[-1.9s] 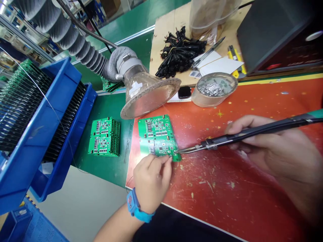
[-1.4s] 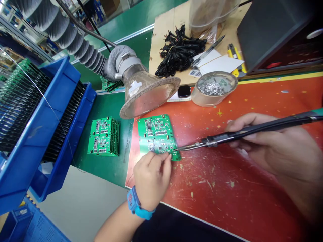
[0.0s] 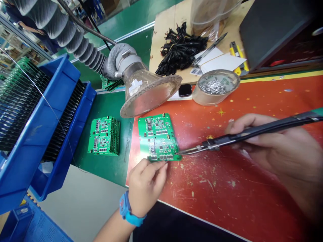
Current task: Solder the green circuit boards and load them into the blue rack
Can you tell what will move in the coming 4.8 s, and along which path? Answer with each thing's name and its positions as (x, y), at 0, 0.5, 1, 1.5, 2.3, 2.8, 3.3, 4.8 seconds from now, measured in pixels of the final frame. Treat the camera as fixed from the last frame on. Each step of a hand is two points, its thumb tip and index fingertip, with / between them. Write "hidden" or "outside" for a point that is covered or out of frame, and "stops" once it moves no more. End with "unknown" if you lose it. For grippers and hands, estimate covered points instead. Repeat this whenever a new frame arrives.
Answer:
soldering iron: (242, 136) (242, 135) (242, 135) (242, 134) (243, 136) (237, 127) (232, 120) (242, 121)
solder wire: (167, 162) (145, 157) (147, 155) (150, 154) (151, 154) (91, 158) (117, 131) (161, 121)
green circuit board: (158, 136) (158, 136) (158, 136) (158, 137) (159, 137) (103, 144) (97, 136) (97, 136)
left hand: (163, 168)/(165, 163) (142, 162)/(148, 169) (159, 161)/(147, 167) (159, 163)/(149, 167) (159, 162)/(148, 166) (104, 166)/(85, 173) (111, 140)/(118, 139) (159, 124)/(160, 122)
right hand: (238, 140)/(235, 134) (244, 136)/(240, 130) (242, 138)/(238, 134) (241, 137)/(238, 131) (248, 135)/(243, 130) unknown

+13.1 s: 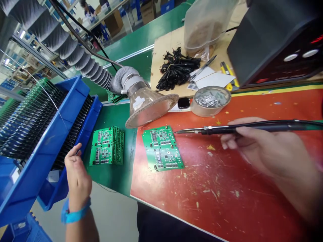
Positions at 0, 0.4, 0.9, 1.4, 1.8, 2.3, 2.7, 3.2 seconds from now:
soldering iron: (242, 128) (235, 130) (234, 131) (235, 132) (238, 131) (238, 133) stops
solder wire: (77, 153) (159, 133) (163, 130) (163, 131) (158, 135) (164, 139) (166, 140) (168, 142)
left hand: (89, 158)/(88, 159) (158, 135)/(158, 136) (160, 132)/(161, 134) (162, 133)/(164, 134) (156, 141)/(159, 135) (162, 142)/(164, 138) (164, 143)/(167, 140) (166, 145)/(169, 141)
right hand: (232, 129)/(232, 129) (219, 130)/(216, 129) (218, 131)/(215, 128) (219, 132)/(218, 129) (225, 132)/(227, 129) (222, 135)/(224, 131) stops

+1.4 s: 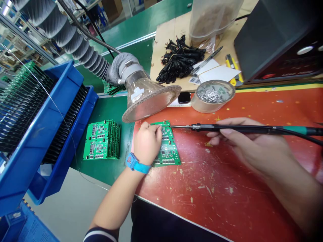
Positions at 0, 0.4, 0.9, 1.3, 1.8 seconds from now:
solder wire: (161, 126) (155, 131) (161, 134) (163, 135) (165, 137)
left hand: (160, 128)/(161, 130) (153, 136)/(157, 130) (159, 138)/(162, 134) (161, 139)/(164, 135) (163, 140)/(166, 137)
right hand: (220, 129)/(218, 126) (226, 129)/(227, 126) (222, 131)/(224, 128) stops

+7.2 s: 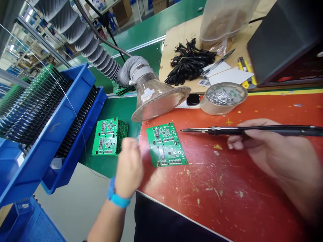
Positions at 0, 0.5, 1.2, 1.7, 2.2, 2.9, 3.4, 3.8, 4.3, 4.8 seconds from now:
soldering iron: (247, 130) (239, 132) (238, 134) (238, 135) (244, 136) (244, 137) (243, 137) (243, 137) (244, 141) (244, 140)
solder wire: (138, 139) (166, 127) (169, 128) (161, 129) (166, 136) (170, 136) (172, 136) (173, 137) (171, 147) (174, 146)
left hand: (131, 144)/(138, 147) (163, 129)/(167, 128) (168, 130)/(170, 128) (162, 131)/(161, 132) (162, 139)/(166, 136) (167, 139)/(171, 137) (169, 140)/(173, 138) (171, 140)/(172, 139) (168, 149)/(169, 150) (171, 150)/(175, 148)
right hand: (239, 132)/(241, 128) (219, 131)/(217, 128) (222, 131)/(219, 130) (220, 132)/(219, 130) (228, 133)/(229, 131) (227, 135)/(227, 133) (228, 136)/(228, 134) (229, 136)/(230, 133) (235, 142)/(234, 138) (240, 144)/(239, 138)

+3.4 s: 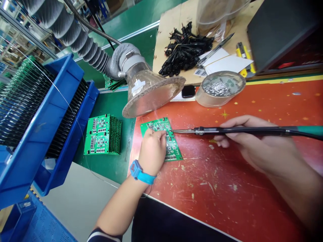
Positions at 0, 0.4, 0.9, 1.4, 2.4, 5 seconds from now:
soldering iron: (238, 130) (238, 131) (239, 134) (239, 134) (244, 138) (244, 139)
solder wire: (166, 132) (167, 133) (165, 143) (168, 142) (169, 151) (172, 158)
left hand: (163, 136)/(167, 134) (165, 135)/(167, 134) (162, 146)/(164, 146) (165, 146)/(169, 143) (166, 154)/(169, 157) (171, 161)/(173, 159)
right hand: (222, 130)/(223, 128) (223, 130)/(225, 127) (230, 137)/(229, 132) (234, 137)/(234, 132) (235, 139)/(235, 136) (236, 143)/(234, 141)

